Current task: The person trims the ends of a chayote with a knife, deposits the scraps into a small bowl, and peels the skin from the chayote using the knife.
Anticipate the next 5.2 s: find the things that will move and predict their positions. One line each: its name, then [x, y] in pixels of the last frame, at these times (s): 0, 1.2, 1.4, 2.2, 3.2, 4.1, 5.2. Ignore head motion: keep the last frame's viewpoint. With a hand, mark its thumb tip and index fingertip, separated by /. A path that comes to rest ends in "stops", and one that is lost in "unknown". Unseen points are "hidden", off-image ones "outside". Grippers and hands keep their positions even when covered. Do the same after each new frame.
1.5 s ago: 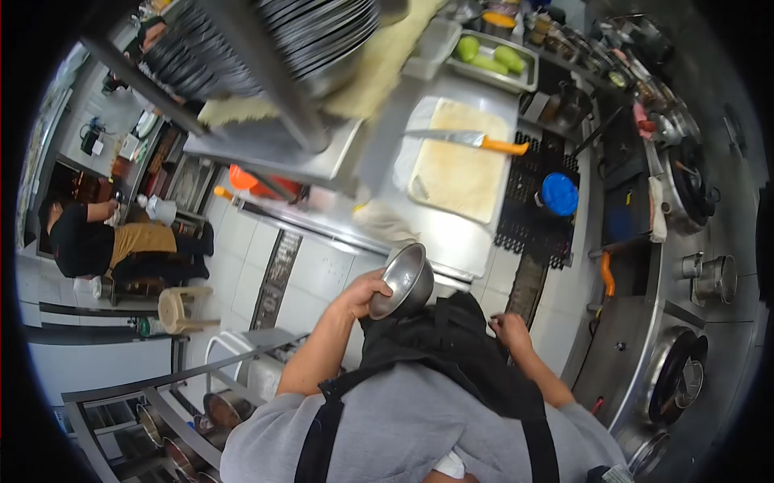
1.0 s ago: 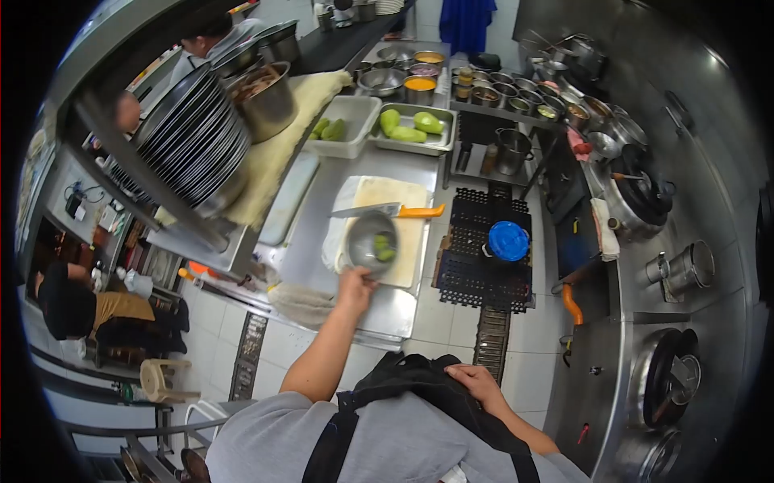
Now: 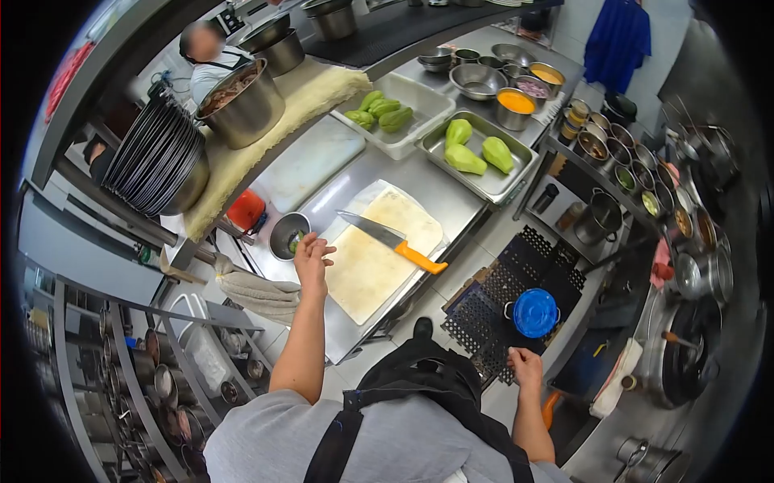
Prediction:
orange-handled chef's knife: [393, 242] [393, 242] [393, 242] [383, 237] [411, 241] [404, 238] [388, 233]
green chayote: hidden [400, 131] [402, 122] [330, 233] [365, 234] [370, 233] [367, 244]
left hand: [321, 239]/[315, 231] [401, 119]/[398, 124] [399, 125]/[396, 119] [331, 238]/[330, 230] [369, 247]/[356, 226] [371, 244]/[362, 223] [382, 217]/[383, 212]
right hand: [510, 347]/[511, 349] [518, 262]/[522, 263] [506, 247]/[509, 245] [410, 266]/[405, 237] [423, 250]/[425, 260] [417, 245]/[420, 248] [397, 242]/[400, 230]

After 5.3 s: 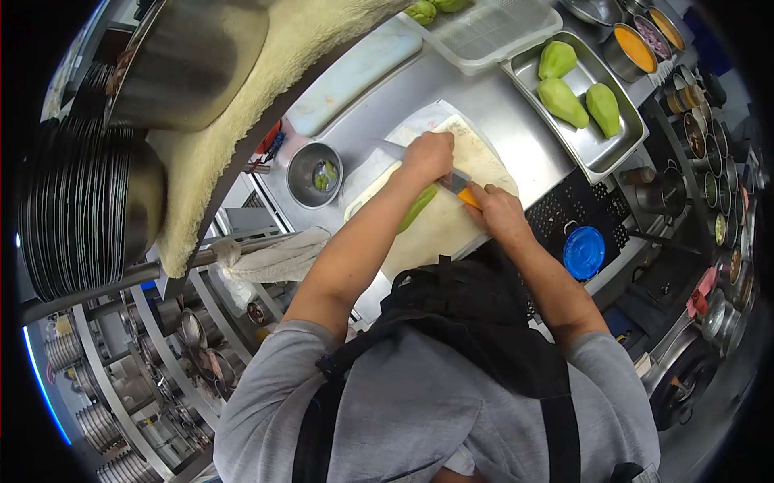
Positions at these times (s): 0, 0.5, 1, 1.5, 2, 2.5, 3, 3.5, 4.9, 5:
orange-handled chef's knife: [452, 181] [450, 171] [450, 171] [450, 171] [450, 171] [450, 171] [450, 171] [450, 171] [500, 216] [499, 217]
green chayote: [418, 205] [418, 205] [404, 200] [425, 218] [424, 223] [420, 224] [413, 226] [388, 232] [454, 206] [457, 211]
small chayote tip piece: hidden [453, 215] [474, 222] [451, 196] [451, 203] [445, 202] [436, 201] [412, 190] hidden hidden
left hand: [444, 156]/[445, 147] [446, 210]/[447, 201] [429, 208]/[419, 182] [424, 238]/[432, 190] [425, 243]/[433, 197] [419, 245]/[428, 198] [412, 246]/[422, 201] [394, 246]/[395, 204] [443, 177]/[431, 161] [453, 186]/[451, 180]
right hand: [467, 204]/[471, 183] [456, 199]/[448, 212] [480, 212]/[471, 213] [455, 196]/[453, 183] [451, 209]/[448, 193] [445, 208]/[441, 191] [435, 206]/[432, 194] [409, 174]/[402, 174] [516, 254]/[518, 230] [515, 253]/[518, 226]

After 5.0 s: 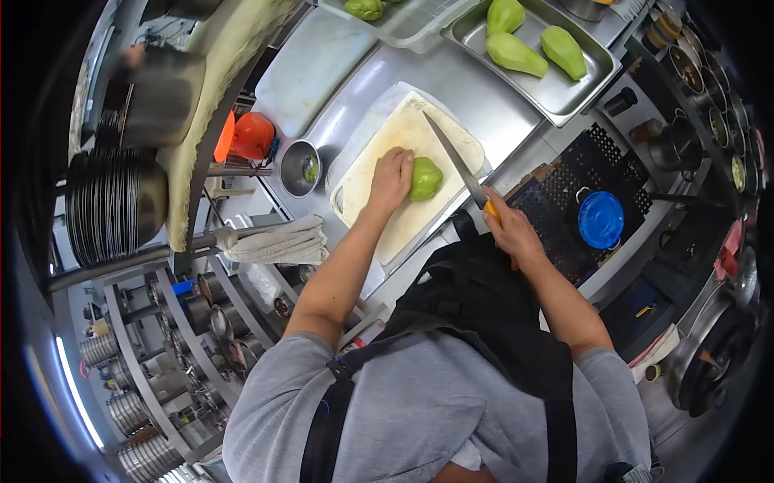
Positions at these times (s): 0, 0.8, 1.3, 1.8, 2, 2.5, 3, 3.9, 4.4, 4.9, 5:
orange-handled chef's knife: [469, 180] [458, 193] [454, 191] [437, 167] [446, 184] [440, 172] [452, 169] [452, 186] [439, 168] [458, 170] [455, 175]
green chayote: [421, 179] [422, 179] [419, 179] [419, 180] [420, 181] [419, 178] [423, 178] [424, 176] [422, 175] [414, 166] [413, 165]
left hand: [411, 156]/[412, 151] [405, 164]/[406, 159] [400, 165]/[402, 163] [402, 167]/[403, 164] [402, 167]/[403, 164] [401, 162]/[402, 159] [404, 166]/[405, 162] [401, 164]/[402, 163] [402, 163]/[403, 162] [389, 133]/[393, 148] [389, 132]/[392, 148]
right hand: [485, 213]/[487, 185] [478, 220]/[475, 187] [476, 218]/[475, 185] [455, 193]/[454, 162] [467, 209]/[463, 178] [459, 197]/[455, 165] [470, 194]/[465, 163] [486, 226]/[468, 189] [462, 190]/[447, 155] [472, 194]/[472, 164] [470, 201]/[468, 169]

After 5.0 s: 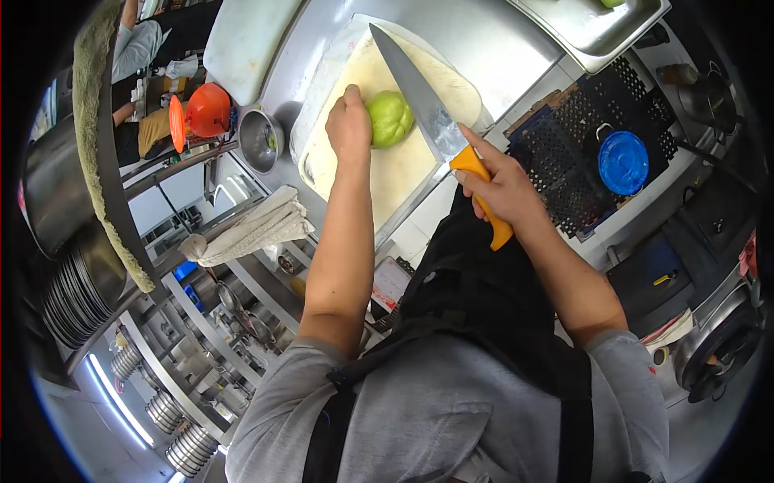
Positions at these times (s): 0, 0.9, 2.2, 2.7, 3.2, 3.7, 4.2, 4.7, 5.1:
orange-handled chef's knife: [441, 130] [440, 135] [423, 101] [423, 115] [419, 120] [399, 93] [401, 77] [448, 87] [416, 60]
green chayote: [387, 118] [393, 124] [387, 110] [394, 109] [393, 107] [395, 106] [377, 95] [382, 100] [370, 107]
left hand: [347, 84]/[359, 99] [381, 109]/[376, 99] [368, 102]/[357, 97] [378, 106]/[357, 99] [373, 105]/[355, 101] [379, 104]/[356, 99] [342, 87]/[349, 83] [397, 125]/[405, 92] [396, 113]/[394, 101]
right hand: [461, 175]/[457, 126] [460, 180]/[458, 131] [448, 138]/[431, 85] [453, 157]/[431, 102] [448, 161]/[423, 107] [427, 127]/[400, 81] [431, 111]/[408, 66] [474, 134]/[466, 92] [447, 97]/[438, 67]

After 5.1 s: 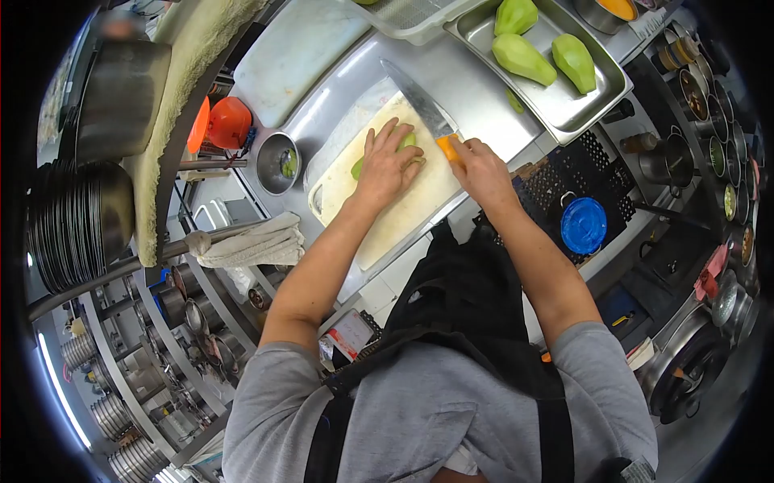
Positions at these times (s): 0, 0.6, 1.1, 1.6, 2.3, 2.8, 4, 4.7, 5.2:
orange-handled chef's knife: [435, 123] [433, 119] [433, 119] [433, 119] [433, 119] [433, 119] [438, 123] [453, 122] [468, 135]
green chayote: [387, 155] [397, 172] [401, 169] [401, 169] [401, 169] [401, 169] [407, 156] [367, 165] [355, 161]
thin chayote end slice: [514, 101] [504, 99] [498, 108] [473, 111] [297, 155] hidden hidden hidden hidden
small chayote scrap: hidden hidden [349, 177] [339, 189] [280, 159] hidden hidden hidden hidden
left hand: [416, 162]/[417, 152] [412, 150]/[410, 139] [362, 170]/[358, 158] [350, 185]/[345, 174] [284, 159]/[272, 152] [323, 145]/[326, 143] [408, 173]/[391, 130] [319, 144]/[360, 123] [317, 143]/[354, 132]
right hand: [456, 156]/[455, 131] [498, 112]/[511, 111] [495, 117]/[510, 117] [483, 122]/[490, 116] [318, 123]/[307, 112] [279, 305]/[256, 284] [462, 172]/[463, 149] [467, 168]/[464, 125] [473, 183]/[471, 145]

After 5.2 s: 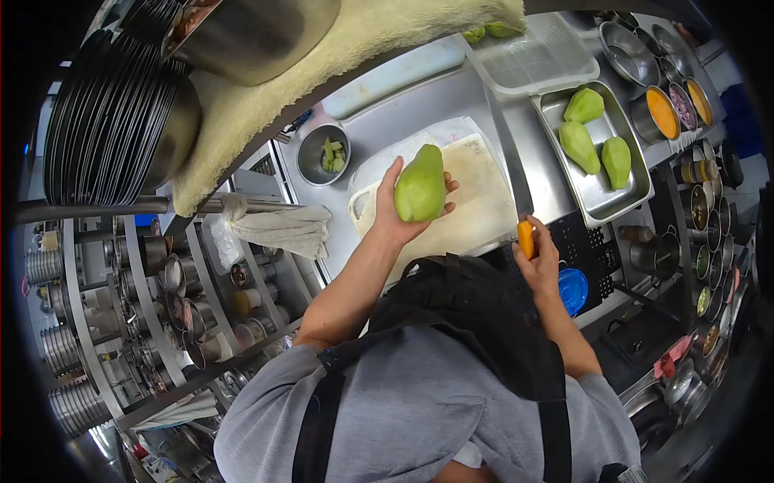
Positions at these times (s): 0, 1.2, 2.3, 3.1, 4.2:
orange-handled chef's knife: [521, 197] [421, 216] [418, 213] [474, 215] [449, 207]
green chayote: [421, 185] [435, 190] [431, 191] [418, 221] [427, 213]
left hand: [404, 158]/[441, 162] [417, 165]/[441, 170] [411, 167]/[429, 171] [402, 190]/[416, 191] [412, 181]/[433, 181]
right hand: [518, 240]/[528, 209] [451, 246]/[451, 209] [450, 242]/[447, 208] [493, 246]/[495, 223] [477, 243]/[477, 218]

